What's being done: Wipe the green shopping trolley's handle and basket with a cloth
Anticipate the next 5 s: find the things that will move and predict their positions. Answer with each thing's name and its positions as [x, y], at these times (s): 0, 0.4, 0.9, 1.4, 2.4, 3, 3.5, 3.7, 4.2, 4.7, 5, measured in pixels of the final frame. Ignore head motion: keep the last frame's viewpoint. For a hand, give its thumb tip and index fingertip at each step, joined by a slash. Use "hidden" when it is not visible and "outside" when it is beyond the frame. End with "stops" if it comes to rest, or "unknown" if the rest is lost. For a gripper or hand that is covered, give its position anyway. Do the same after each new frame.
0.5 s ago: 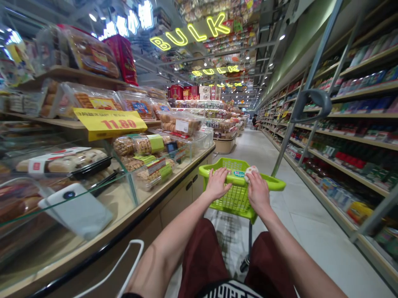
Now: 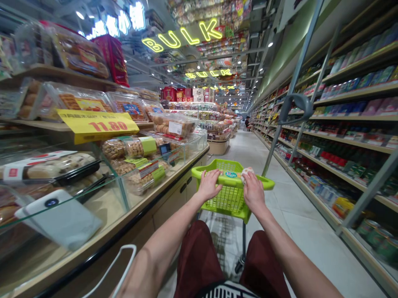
green shopping trolley: [230, 189] [229, 189] [229, 189] [227, 190] [229, 190] [226, 190] [227, 190] [229, 191] [225, 191] [226, 184] [228, 177]
white patterned cloth: [247, 173] [250, 175] [232, 171] [236, 177] [221, 172] [210, 171] [214, 171] [219, 172] [205, 170] [200, 167] [202, 165]
left hand: [221, 185]/[222, 173] [217, 185]/[217, 172] [232, 179]/[231, 167] [238, 182]/[236, 173] [220, 179]/[222, 171] [209, 178]/[212, 170] [212, 179]/[215, 170] [218, 181]/[221, 172] [205, 178]/[207, 169] [198, 175]/[201, 167] [199, 173]/[202, 165]
right hand: [247, 185]/[242, 175] [250, 186]/[244, 176] [229, 181]/[230, 166] [244, 186]/[244, 173] [242, 188]/[241, 176] [243, 190]/[240, 178] [245, 190]/[241, 178] [244, 190]/[241, 178] [243, 190]/[240, 179] [245, 187]/[243, 176] [246, 181]/[246, 173]

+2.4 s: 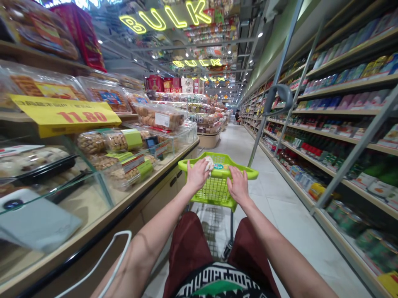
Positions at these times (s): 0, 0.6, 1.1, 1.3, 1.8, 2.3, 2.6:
green shopping trolley: [217, 180] [214, 180] [216, 181] [217, 181] [213, 182] [214, 175] [217, 168]
white patterned cloth: [209, 164] [199, 163] [202, 163] [208, 164] [193, 162] [189, 160] [191, 158]
left hand: [208, 170]/[210, 162] [198, 170]/[200, 162] [201, 171]/[204, 162] [206, 172]/[209, 163] [193, 170]/[196, 161] [187, 168]/[189, 159] [187, 165]/[191, 158]

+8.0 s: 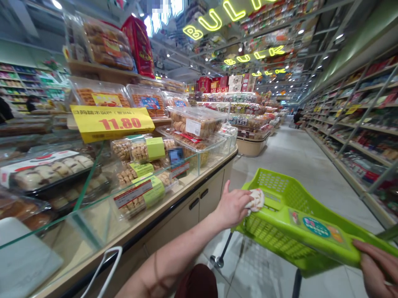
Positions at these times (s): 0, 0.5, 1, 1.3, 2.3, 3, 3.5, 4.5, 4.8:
green shopping trolley: [298, 228] [297, 225] [294, 223] [294, 223] [291, 227] [291, 225] [291, 227] [292, 224] [292, 223]
white patterned cloth: [256, 199] [242, 185] [250, 192] [254, 193] [243, 189] [263, 201] [251, 195] [282, 210] [267, 203]
left hand: [248, 210]/[256, 203] [235, 193]/[241, 184] [243, 199]/[249, 189] [248, 204]/[255, 194] [236, 201]/[243, 191] [256, 213]/[264, 201] [243, 206]/[250, 195] [273, 223]/[282, 210] [262, 215]/[269, 202]

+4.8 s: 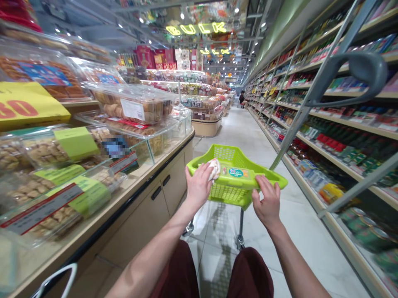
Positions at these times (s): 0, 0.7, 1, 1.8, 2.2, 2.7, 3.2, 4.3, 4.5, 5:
white patterned cloth: [214, 170] [229, 169] [230, 168] [262, 174] [250, 173] [255, 175] [255, 173] [262, 175] [247, 175] [257, 174]
left hand: [211, 180]/[215, 168] [220, 189]/[217, 169] [218, 189]/[218, 170] [215, 185]/[219, 171] [215, 184]/[218, 171] [216, 184]/[219, 171] [219, 187]/[222, 173] [212, 185]/[212, 171] [216, 185]/[215, 173] [221, 189]/[223, 180]
right hand: [255, 190]/[254, 177] [222, 179]/[224, 173] [230, 181]/[225, 172] [264, 189]/[257, 180] [251, 190]/[244, 180] [254, 192]/[248, 180] [254, 190]/[248, 178] [260, 192]/[255, 179] [248, 194]/[243, 181] [260, 191]/[256, 177]

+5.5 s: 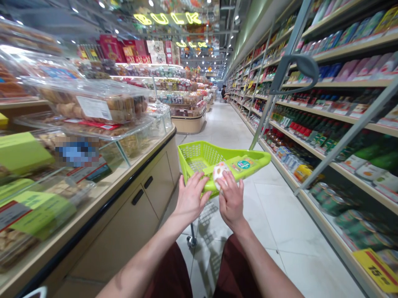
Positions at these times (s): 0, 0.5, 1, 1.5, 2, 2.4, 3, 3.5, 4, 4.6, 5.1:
green shopping trolley: [215, 168] [211, 168] [214, 170] [216, 172] [219, 175] [220, 175] [220, 176] [219, 178] [220, 185] [223, 193] [230, 195]
white patterned cloth: [220, 172] [221, 172] [235, 171] [252, 172] [261, 172] [253, 173] [268, 173] [237, 174] [237, 177] [228, 184] [228, 185]
left hand: [208, 191]/[209, 180] [207, 191]/[204, 176] [226, 191]/[218, 179] [225, 186]/[222, 176] [232, 186]/[228, 173] [233, 194]/[227, 173] [228, 195]/[228, 176] [217, 198]/[219, 178] [212, 201]/[211, 182] [208, 213]/[211, 191] [227, 202]/[227, 185]
right hand: [226, 191]/[219, 179] [226, 190]/[219, 178] [240, 187]/[234, 175] [256, 189]/[254, 175] [258, 191]/[253, 177] [250, 193]/[245, 179] [265, 188]/[261, 175] [239, 189]/[232, 179] [236, 191]/[229, 181] [229, 201]/[221, 189] [229, 200]/[226, 186]

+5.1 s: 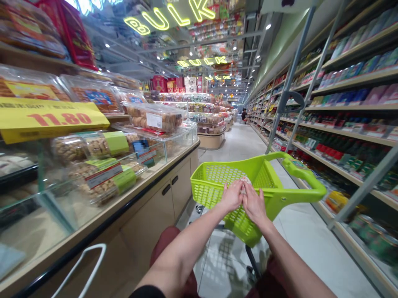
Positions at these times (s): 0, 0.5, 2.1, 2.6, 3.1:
green shopping trolley: [246, 190] [250, 193] [237, 202] stops
white patterned cloth: [244, 182] [250, 190] [210, 188] [209, 191] [256, 197]
left hand: [243, 195]/[244, 182] [248, 193]/[251, 185] [206, 194]/[212, 187] [205, 195]/[211, 189] [251, 206]/[257, 195]
right hand: [245, 195]/[243, 182] [260, 196]/[257, 187] unknown

